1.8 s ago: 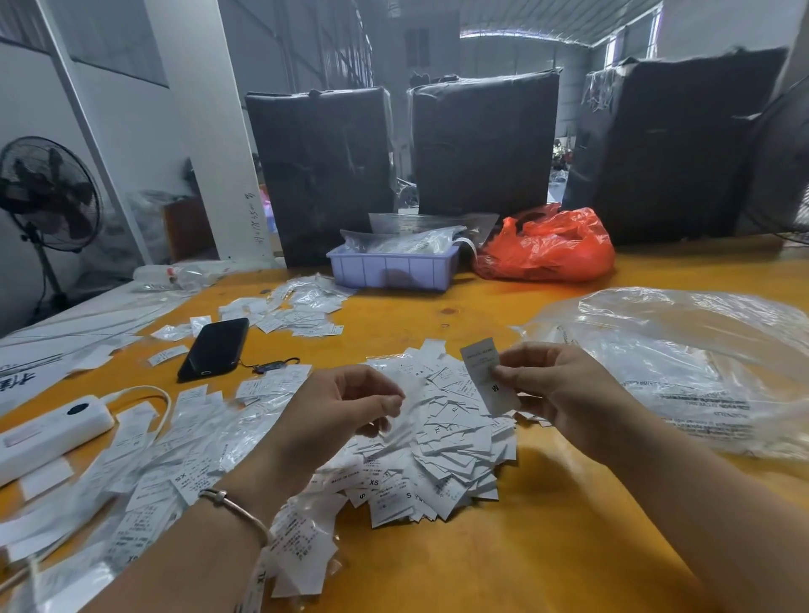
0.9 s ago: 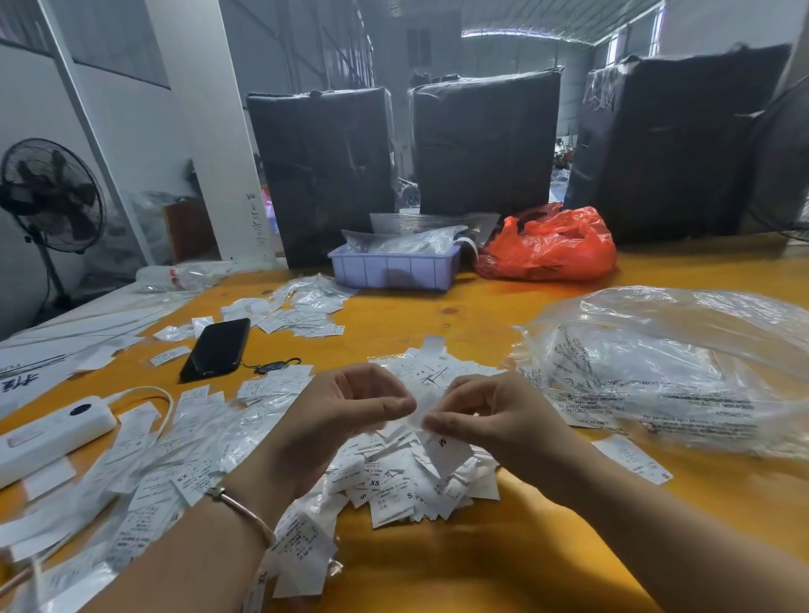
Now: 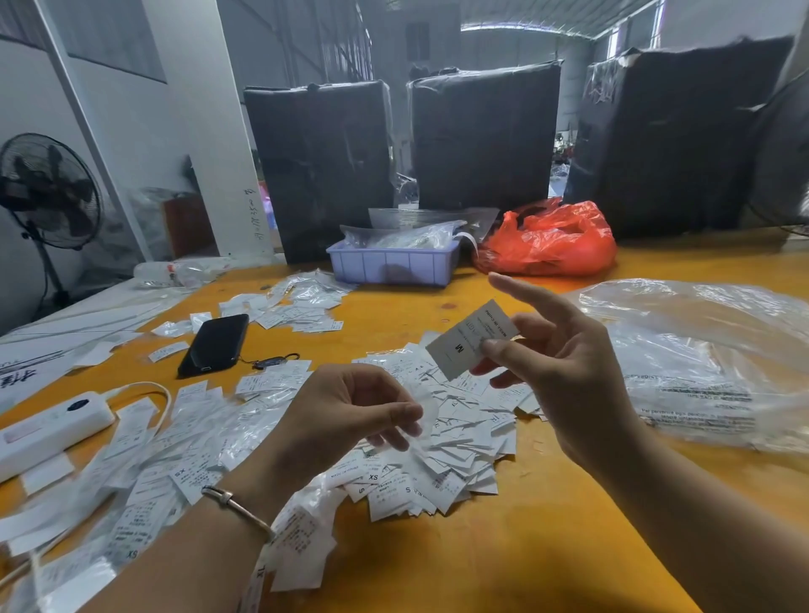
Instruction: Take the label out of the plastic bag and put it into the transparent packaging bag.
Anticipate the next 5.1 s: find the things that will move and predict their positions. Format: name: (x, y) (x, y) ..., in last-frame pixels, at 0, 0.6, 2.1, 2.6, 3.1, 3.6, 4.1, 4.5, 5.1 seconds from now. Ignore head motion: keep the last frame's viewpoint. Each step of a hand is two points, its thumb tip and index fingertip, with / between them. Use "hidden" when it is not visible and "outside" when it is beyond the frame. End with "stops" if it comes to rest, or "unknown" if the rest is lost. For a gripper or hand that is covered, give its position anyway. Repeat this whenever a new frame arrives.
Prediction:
white size M label: (471, 340) (453, 356) (420, 408) (403, 441) (409, 439) hidden hidden hidden hidden
small transparent packaging bag: (418, 420) (419, 414) (409, 431) (403, 437) (409, 435) hidden hidden hidden hidden
left hand: (421, 411)/(412, 410) (420, 410)/(408, 405) (423, 404)/(416, 408) (424, 404)/(417, 407) (414, 406)/(425, 393) (301, 394)/(325, 404) (338, 386)/(346, 387) (378, 403)/(380, 397) (403, 411)/(398, 392)
right hand: (483, 343)/(493, 272) (467, 355)/(463, 296) (452, 384)/(442, 371) (435, 414)/(426, 391) (442, 399)/(441, 383) (606, 357)/(590, 330) (630, 364)/(609, 366) (631, 360)/(610, 343) (518, 364)/(523, 347)

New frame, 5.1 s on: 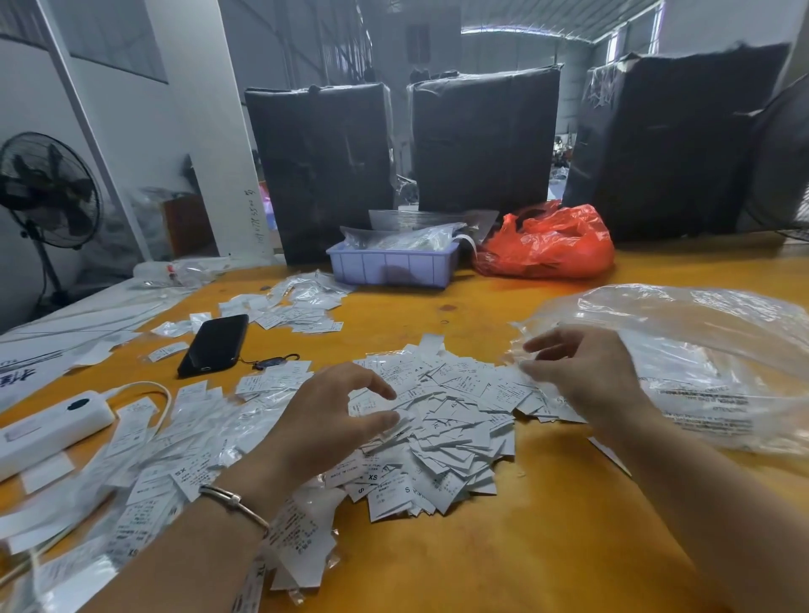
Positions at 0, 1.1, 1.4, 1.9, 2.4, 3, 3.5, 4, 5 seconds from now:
white printed label: hidden (508, 402) (496, 401) (488, 392) (469, 366) (465, 365) (459, 361) (441, 422) (444, 364)
small transparent packaging bag: (518, 358) (389, 398) (397, 391) (402, 391) (403, 408) (408, 414) (414, 418) (425, 425) (431, 426)
left hand: (402, 412)/(398, 393) (405, 391)/(403, 398) (395, 392)/(395, 394) (408, 406)/(410, 375) (412, 408)/(412, 403) (424, 421)/(417, 395) (419, 412)/(419, 404) (426, 420)/(426, 422) (430, 434)/(424, 425)
right hand: (517, 365)/(521, 349) (493, 404)/(493, 388) (509, 396)/(500, 392) (508, 376)/(493, 380) (486, 382)/(477, 335) (479, 367)/(466, 323) (487, 354)/(460, 355) (434, 409)/(434, 407) (455, 360)/(453, 318)

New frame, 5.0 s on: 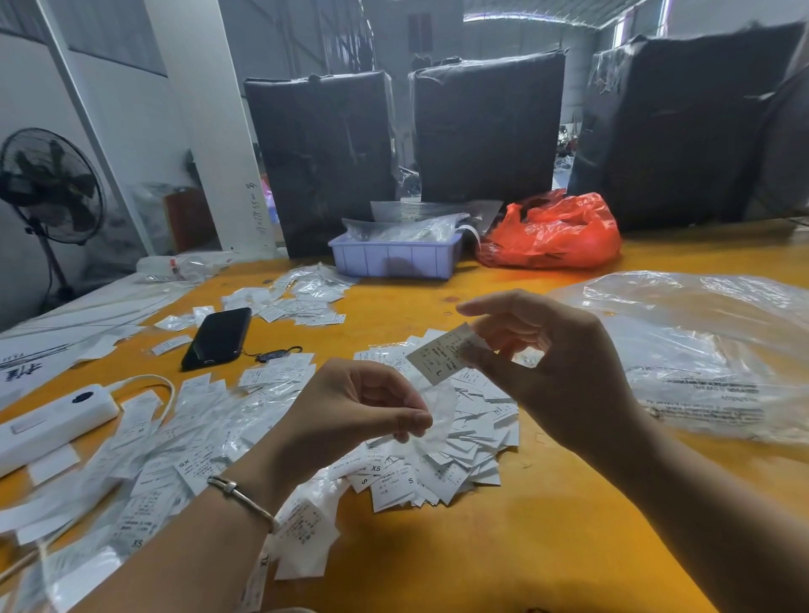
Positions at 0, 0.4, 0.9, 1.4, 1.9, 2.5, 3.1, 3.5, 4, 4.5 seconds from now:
white printed label: (446, 354) (455, 377) (437, 394) (421, 439) (355, 398) hidden hidden hidden hidden hidden
small transparent packaging bag: (434, 417) (429, 422) (426, 419) (421, 437) (355, 397) hidden hidden hidden hidden hidden
white size XL label: hidden hidden hidden hidden hidden hidden hidden (387, 409) (402, 385) (409, 403)
left hand: (433, 425)/(427, 416) (430, 421)/(429, 414) (432, 412)/(432, 416) (428, 415)/(428, 416) (353, 359)/(365, 369) (318, 385)/(330, 384) (412, 427)/(400, 412) (394, 410)/(390, 411) (370, 372)/(373, 381) (389, 387)/(383, 386)
right hand: (458, 350)/(456, 307) (470, 369)/(457, 345) (455, 372)/(439, 362) (429, 412)/(423, 400) (573, 331)/(553, 332) (617, 354)/(599, 350) (615, 350)/(606, 338) (625, 345)/(607, 325) (612, 354)/(602, 340) (600, 353)/(596, 349)

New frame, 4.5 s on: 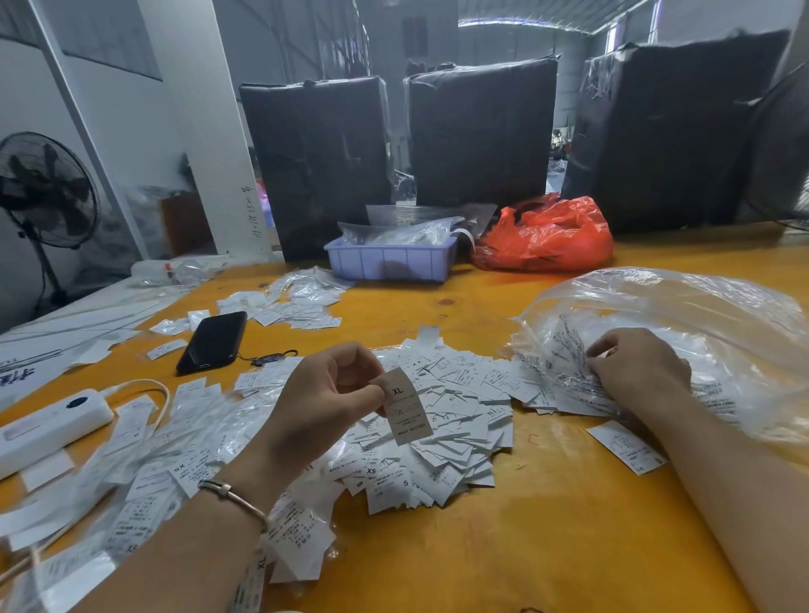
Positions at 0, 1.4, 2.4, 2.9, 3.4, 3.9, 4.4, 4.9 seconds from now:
white size XL label: (403, 406) (435, 428) (497, 355) (462, 409) (468, 374) (458, 378) (493, 320) (451, 334)
small transparent packaging bag: hidden (446, 398) (396, 386) (426, 397) (422, 411) (427, 396) (422, 389) (426, 397)
left hand: (384, 390)/(378, 389) (419, 416)/(429, 406) (406, 379)/(395, 341) (417, 401)/(416, 348) (401, 412)/(409, 413) (423, 401)/(419, 403) (421, 405)/(421, 399) (424, 405)/(426, 399)
right hand: (592, 355)/(589, 351) (444, 385)/(461, 369) (503, 349)/(479, 320) (437, 396)/(429, 399) (450, 382)/(461, 392) (439, 384)/(449, 395) (486, 343)/(493, 268) (449, 350)/(461, 313)

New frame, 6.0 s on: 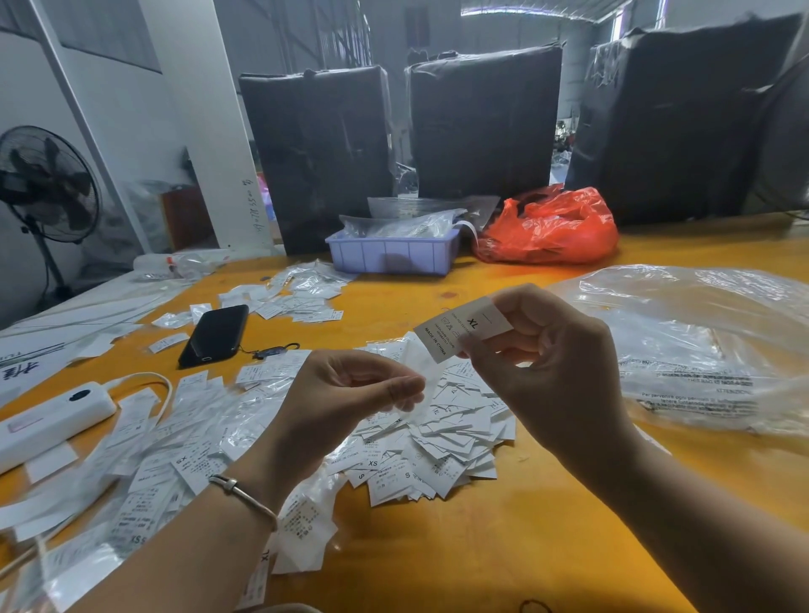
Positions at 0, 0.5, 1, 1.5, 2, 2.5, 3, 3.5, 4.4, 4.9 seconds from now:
white size XL label: (461, 329) (450, 359) (432, 371) (419, 397) (405, 410) (418, 392) (411, 421) (417, 413) hidden hidden
small transparent packaging bag: (418, 368) (423, 398) (417, 399) (414, 405) (404, 412) (408, 413) (409, 424) (417, 414) hidden hidden
left hand: (419, 383)/(422, 383) (422, 392)/(427, 390) (421, 386)/(428, 381) (425, 400)/(428, 367) (423, 394)/(426, 368) (428, 412)/(425, 406) (428, 400)/(426, 399) (408, 384)/(422, 365) (302, 389)/(313, 398) (356, 376)/(360, 377)
right hand: (458, 341)/(474, 322) (452, 368)/(451, 345) (456, 354)/(448, 336) (447, 373)/(439, 361) (431, 390)/(431, 385) (441, 373)/(438, 366) (429, 393)/(411, 374) (437, 388)/(427, 350) (563, 341)/(545, 339) (617, 351)/(615, 351)

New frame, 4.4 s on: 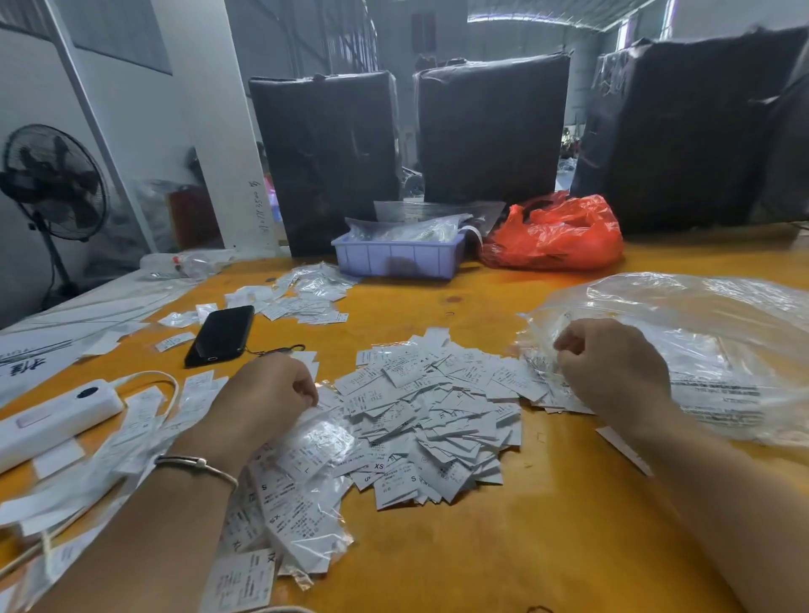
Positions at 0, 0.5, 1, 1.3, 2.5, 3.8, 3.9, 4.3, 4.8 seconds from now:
white printed label: hidden hidden hidden hidden hidden (405, 461) (427, 436) (453, 395) (484, 341)
small transparent packaging bag: hidden hidden hidden hidden (398, 369) (399, 367) (399, 382) (418, 396) (423, 400)
left hand: (308, 390)/(319, 400) (363, 379)/(366, 380) (370, 381)/(373, 385) (373, 382)/(377, 386) (389, 359)/(379, 368) (396, 382)/(403, 374) (398, 387)/(402, 380) (410, 393)/(411, 386) (425, 408)/(414, 386)
right hand: (569, 348)/(551, 346) (622, 359)/(621, 359) (625, 332)/(614, 341) (590, 329)/(600, 335) (449, 461)/(430, 425) (415, 445)/(418, 450) (421, 427)/(430, 440) (466, 390)/(462, 381) (475, 363)/(467, 339)

